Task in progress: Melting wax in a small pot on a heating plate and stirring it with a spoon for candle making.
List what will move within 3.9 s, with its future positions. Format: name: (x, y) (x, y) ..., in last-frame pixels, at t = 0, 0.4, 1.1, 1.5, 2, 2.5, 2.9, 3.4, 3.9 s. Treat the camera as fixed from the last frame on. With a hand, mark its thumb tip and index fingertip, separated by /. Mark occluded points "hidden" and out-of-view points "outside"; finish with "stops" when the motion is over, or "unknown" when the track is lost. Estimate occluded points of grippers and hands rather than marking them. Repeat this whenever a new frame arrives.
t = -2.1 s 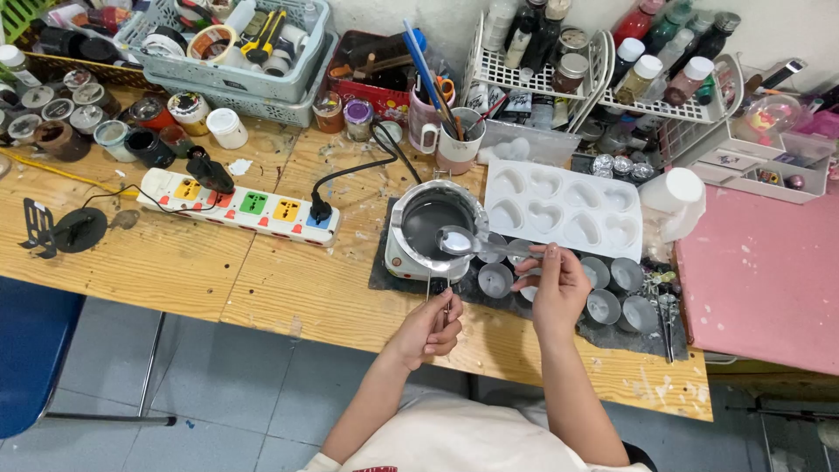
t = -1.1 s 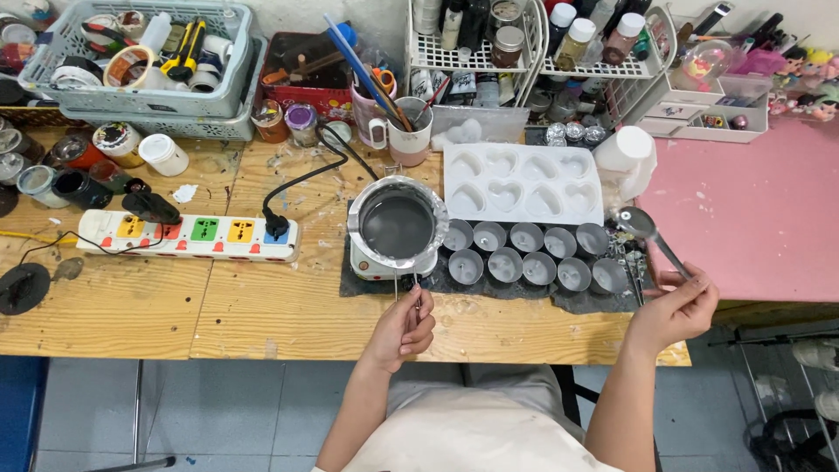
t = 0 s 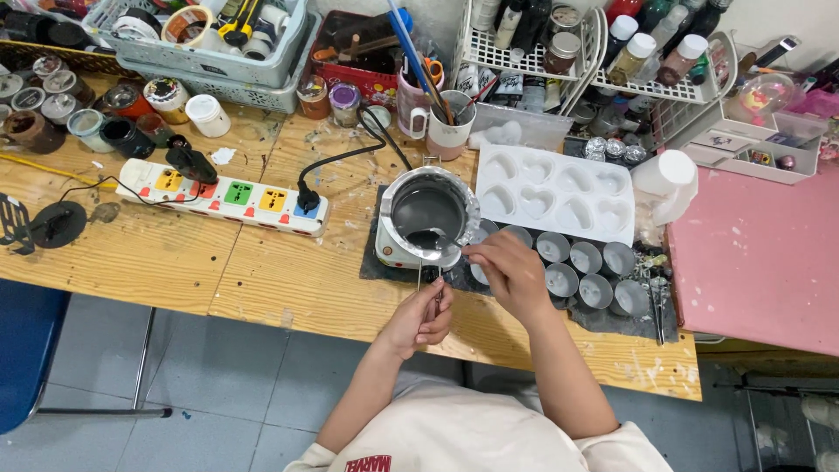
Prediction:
metal spoon: (454, 246) (452, 219) (454, 227) (456, 228) (455, 234) (456, 243) (460, 249) stops
right hand: (470, 255)/(468, 249) (484, 225)/(479, 222) (501, 221)/(485, 225) (478, 235)/(474, 232) (489, 231)/(474, 231) (502, 250)/(487, 250) (500, 260)/(486, 259) (491, 266)/(484, 265) (490, 268)/(483, 266)

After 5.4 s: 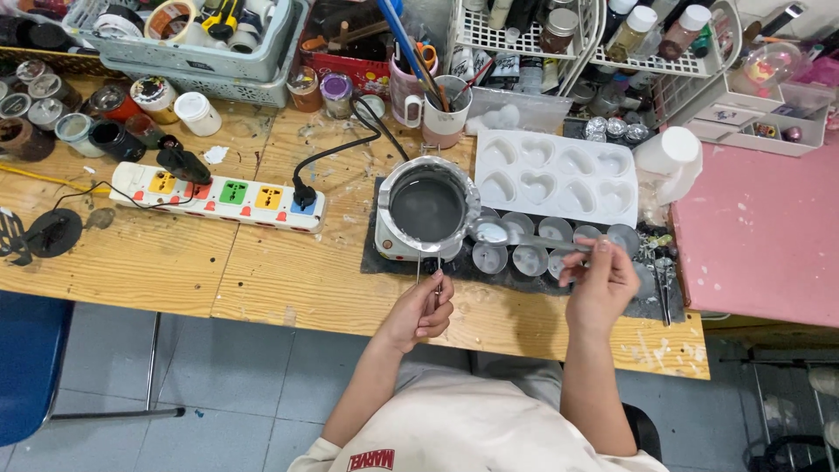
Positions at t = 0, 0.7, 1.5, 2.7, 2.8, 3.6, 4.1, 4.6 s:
metal spoon: (528, 239) (700, 255) (460, 214) (459, 201) (460, 209) (448, 212) (456, 220) (446, 218)
left hand: (435, 270)/(438, 301) (432, 270)/(435, 300) (435, 274)/(439, 276) stops
right hand: (605, 242)/(584, 243) (734, 286)/(717, 278) (477, 211)/(470, 210) (474, 214)/(472, 211) (475, 216)/(472, 215) (500, 204)/(484, 208) (487, 217)/(479, 219) (491, 210)/(475, 214)

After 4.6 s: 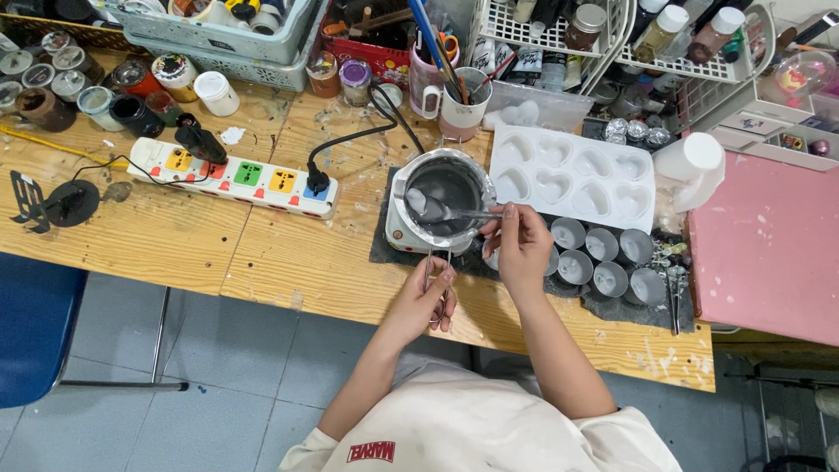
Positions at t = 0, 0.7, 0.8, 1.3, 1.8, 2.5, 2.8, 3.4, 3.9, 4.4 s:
metal spoon: (463, 214) (470, 211) (470, 212) (485, 199) (472, 222) (482, 189) (474, 215) (482, 196) (473, 202) (460, 215)
left hand: (449, 270)/(451, 277) (448, 269)/(452, 276) (449, 269)/(452, 276) (450, 271)/(453, 276) (449, 269)/(453, 275) (450, 271)/(453, 276) (450, 272)/(453, 277) (446, 267)/(451, 273) (438, 259)/(447, 264) (416, 247)/(441, 267)
right hand: (509, 208)/(492, 211) (502, 208)/(489, 208) (507, 205)/(491, 208) (512, 212)/(504, 205) (509, 212)/(493, 218) (502, 209)/(498, 202) (507, 210)/(493, 213) (519, 210)/(507, 206) (484, 221)/(484, 214) (477, 210)/(475, 207)

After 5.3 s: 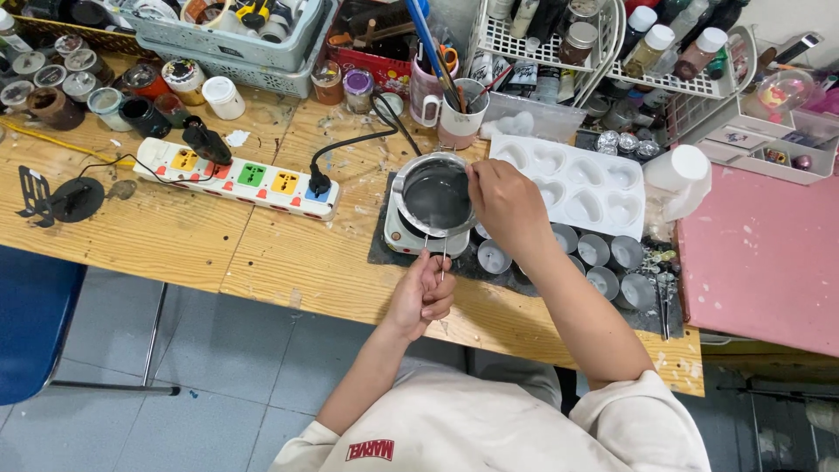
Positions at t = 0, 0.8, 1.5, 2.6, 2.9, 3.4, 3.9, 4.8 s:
metal spoon: (467, 173) (425, 180) (439, 189) (460, 202) (448, 214) (436, 190) (456, 178) (444, 166)
left hand: (422, 248)/(447, 270) (414, 244)/(431, 271) (398, 237)/(413, 264) (399, 237)/(412, 265) (407, 240)/(425, 267) (422, 242)/(444, 266) (402, 243)/(418, 270) (403, 239)/(422, 267)
right hand: (468, 173)/(477, 178) (421, 162)/(426, 157) (466, 195)/(452, 189) (470, 190)/(475, 192) (450, 201)/(465, 208) (438, 179)/(442, 188) (491, 197)/(476, 194) (470, 190)/(467, 179)

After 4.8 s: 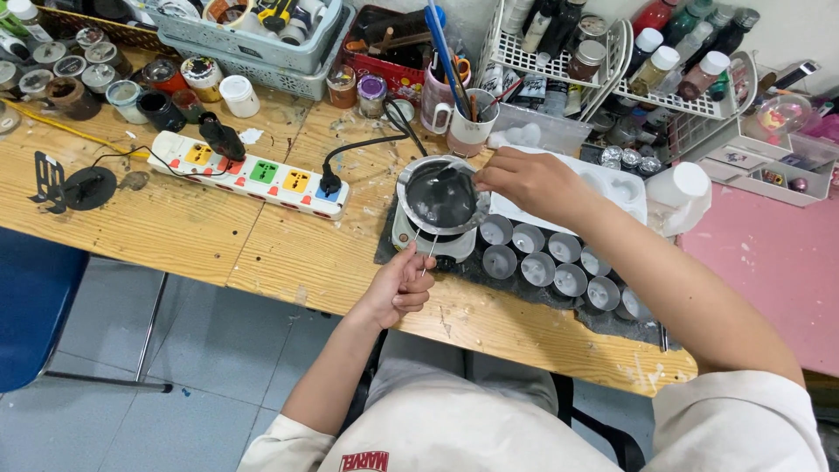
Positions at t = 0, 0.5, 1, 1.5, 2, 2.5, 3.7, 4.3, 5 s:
metal spoon: (458, 169) (474, 195) (457, 182) (477, 196) (442, 200) (466, 175) (474, 188) (450, 190) (439, 174)
right hand: (482, 194)/(480, 183) (490, 199)/(495, 192) (490, 193)/(467, 187) (498, 207)/(499, 199) (461, 202)/(454, 194) (482, 192)/(486, 182) (490, 178)/(492, 184) (460, 202)/(457, 192) (443, 163)/(453, 164)

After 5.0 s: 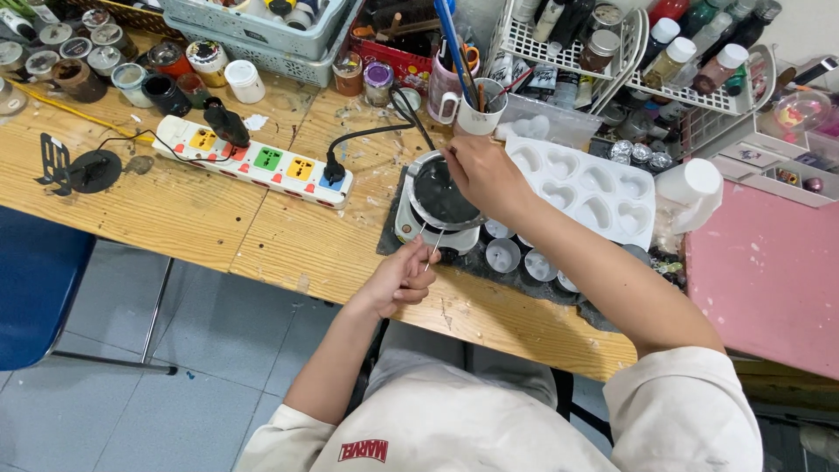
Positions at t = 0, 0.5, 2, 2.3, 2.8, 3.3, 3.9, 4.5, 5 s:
metal spoon: (442, 167) (451, 182) (437, 199) (454, 167) (453, 184) (452, 201) (480, 181) (472, 195) (483, 187)
left hand: (418, 234)/(432, 264) (394, 213)/(395, 225) (383, 179)/(388, 179) (385, 180)/(389, 180) (383, 181)/(389, 179) (382, 180)/(389, 181) (385, 183)/(390, 182) (390, 192)/(388, 194) (387, 198)/(386, 198)
right hand: (446, 155)/(456, 157) (459, 175)/(460, 169) (455, 213)/(446, 207) (464, 160)/(468, 151) (414, 176)/(417, 166) (475, 208)/(460, 204) (487, 188)/(496, 181) (478, 186)/(489, 187) (498, 149)/(498, 170)

